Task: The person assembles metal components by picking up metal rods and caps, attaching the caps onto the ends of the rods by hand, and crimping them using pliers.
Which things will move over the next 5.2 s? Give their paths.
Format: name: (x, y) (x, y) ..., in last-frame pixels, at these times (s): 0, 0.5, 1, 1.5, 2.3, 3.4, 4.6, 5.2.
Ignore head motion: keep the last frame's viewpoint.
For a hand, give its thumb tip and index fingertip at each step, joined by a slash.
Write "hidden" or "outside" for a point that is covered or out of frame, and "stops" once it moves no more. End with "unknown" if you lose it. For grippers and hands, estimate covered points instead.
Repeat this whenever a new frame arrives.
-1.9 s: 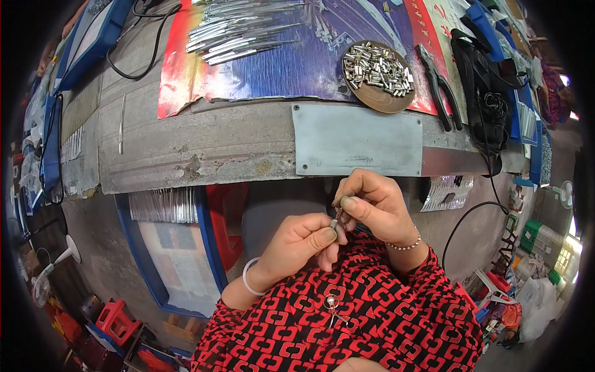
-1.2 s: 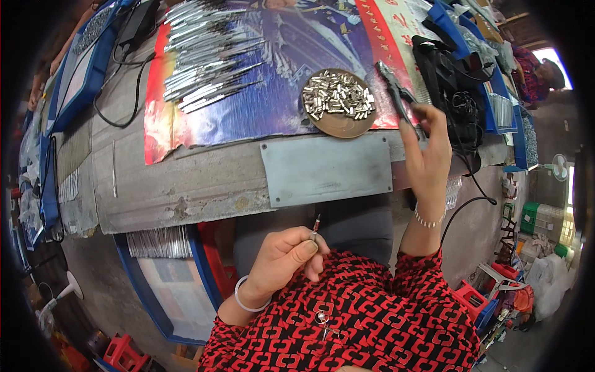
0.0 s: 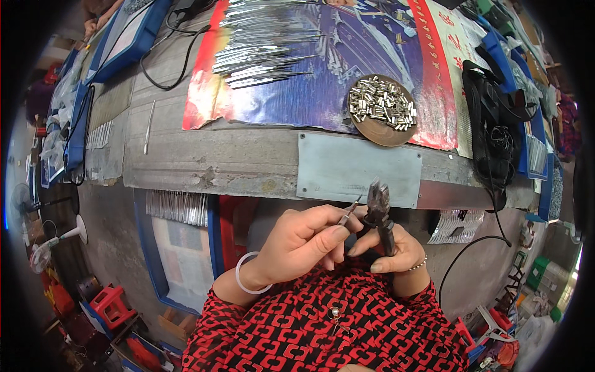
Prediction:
black-handled pliers: (379, 214) (363, 224) (361, 229) (360, 236) (358, 219) (325, 220) (348, 245) (341, 243)
slim silver metal rod: (344, 219) (336, 222) (331, 223) (327, 226) (319, 225) (307, 233) (305, 227) (307, 224)
left hand: (340, 228)/(354, 226) (334, 233)/(346, 222) (329, 232)/(340, 222) (324, 234)/(338, 227) (316, 234)/(332, 231) (306, 238)/(317, 237) (292, 231)/(306, 225) (302, 231)/(317, 232)
right hand: (379, 274)/(355, 256) (360, 275)/(341, 258) (357, 276)/(336, 252) (393, 305)/(334, 262) (338, 268)/(325, 237) (313, 277)/(331, 234) (343, 283)/(324, 268) (391, 314)/(322, 272)

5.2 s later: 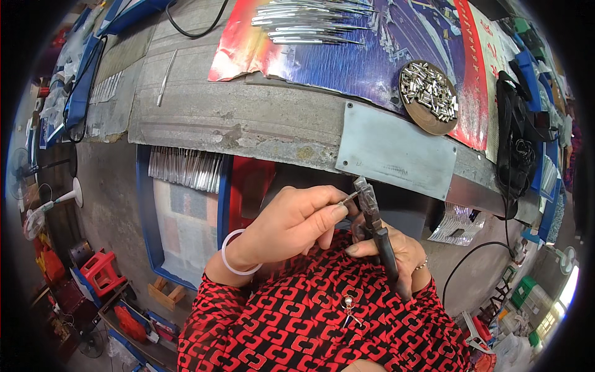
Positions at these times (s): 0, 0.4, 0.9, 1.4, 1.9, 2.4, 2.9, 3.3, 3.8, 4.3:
black-handled pliers: (377, 226) (365, 226) (367, 226) (366, 225) (352, 222) (347, 218) (344, 216) (348, 233) (345, 239) (345, 213)
slim silver metal rod: (344, 201) (341, 206) (344, 207) (343, 205) (333, 207) (322, 208) (319, 205) (309, 245) (305, 254) (321, 204)
left hand: (340, 208)/(352, 211) (341, 211)/(339, 221) (344, 214)/(342, 224) (342, 212)/(338, 224) (332, 212)/(328, 229) (323, 207)/(319, 217) (322, 211)/(313, 218) (317, 223)/(322, 248) (312, 237)/(312, 260) (321, 212)/(311, 214)
right hand: (414, 305)/(351, 255) (378, 299)/(345, 254) (374, 290)/(345, 253) (372, 282)/(345, 253) (348, 247)/(348, 235) (349, 243)/(348, 235) (345, 242)/(343, 234) (351, 254)/(346, 246) (349, 259)/(343, 252) (347, 239)/(348, 234)

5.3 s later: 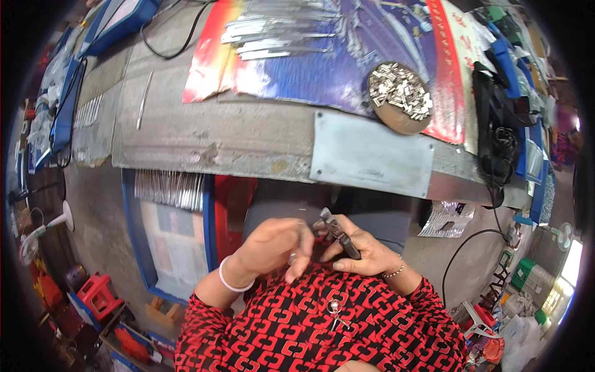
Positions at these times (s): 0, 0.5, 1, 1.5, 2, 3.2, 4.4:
black-handled pliers: (339, 234) (457, 103) stops
slim silver metal rod: (295, 253) (331, 221) (357, 227) (346, 224) (348, 238) (311, 239) (174, 178)
left hand: (293, 230)/(306, 250) (322, 225)/(342, 230) (349, 225)/(361, 244) (342, 228)/(347, 240) (342, 240)/(347, 256) (306, 240)/(314, 260) (183, 186)/(180, 184)
right hand: (336, 268)/(329, 257) (446, 118)/(459, 117) (366, 220)/(357, 211) (359, 208)/(351, 205) (377, 205)/(373, 207) (324, 222)/(321, 218) (340, 191)/(338, 191)

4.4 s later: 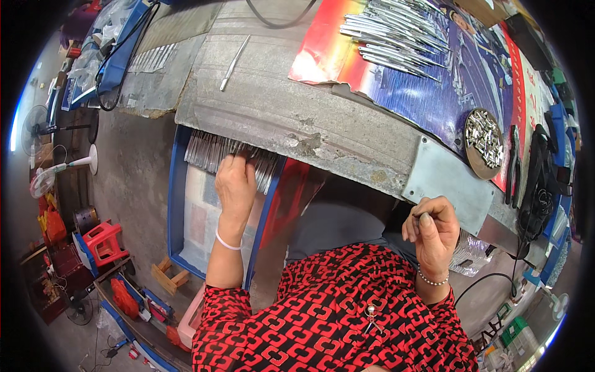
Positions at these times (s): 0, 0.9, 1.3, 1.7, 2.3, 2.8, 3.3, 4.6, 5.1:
slim silver metal rod: hidden (398, 66) (386, 78) (398, 89) (377, 225) (396, 244) (415, 244) stops
small silver metal cap: hidden hidden hidden hidden hidden hidden (458, 222) (431, 234) hidden
left hand: (247, 163)/(245, 160) (388, 81)/(394, 67) (377, 82)/(383, 74) (379, 97)/(399, 87) (373, 233)/(385, 228) (390, 245)/(404, 239) (410, 249)/(418, 249) (411, 241)/(417, 251) (413, 251)/(413, 257)
right hand: (425, 215)/(421, 214) (448, 225)/(450, 220) (443, 231)/(448, 225) (446, 224)/(448, 221) (491, 163)/(493, 155) (482, 159)/(489, 156) (461, 227)/(464, 212) (432, 238)/(432, 216) (417, 246)/(421, 243)

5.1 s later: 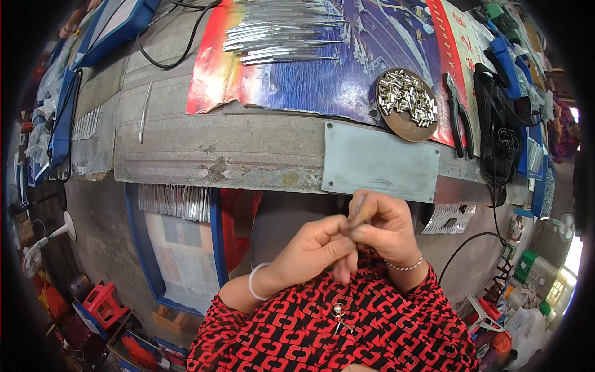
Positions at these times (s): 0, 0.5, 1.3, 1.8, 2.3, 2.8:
slim silver metal rod: (350, 232) (339, 219) (349, 263) (345, 261) (345, 239) (336, 232)
small silver metal cap: hidden hidden (363, 249) (360, 248) (353, 233) (343, 230)
left hand: (351, 241)/(355, 247) (349, 226)/(347, 224) (350, 251)/(357, 263) (347, 255)/(351, 265) (340, 236)/(340, 234) (338, 233)/(336, 226)
right hand: (351, 236)/(357, 231) (348, 221)/(353, 219) (361, 258)/(361, 247) (356, 254)/(360, 246) (349, 237)/(351, 235) (344, 234)/(341, 214)

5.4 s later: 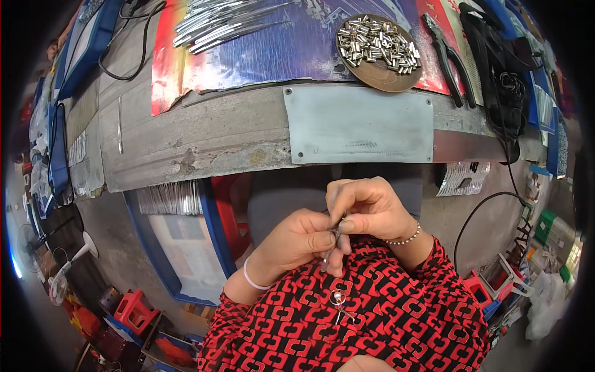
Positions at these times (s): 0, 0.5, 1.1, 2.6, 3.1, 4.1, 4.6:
slim silver metal rod: (331, 244) (327, 206) (332, 222) (171, 187) hidden hidden hidden
left hand: (333, 236)/(345, 246) (328, 209)/(328, 210) (331, 225)/(339, 240) (183, 192)/(180, 193) (149, 195)/(145, 186) (258, 26)/(263, 9) (227, 52)/(230, 39)
right hand: (338, 222)/(333, 221) (333, 194)/(329, 192) (353, 193)/(348, 189) (344, 179)/(346, 173) (354, 165)/(356, 160) (337, 184)/(340, 174) (334, 182)/(337, 172)

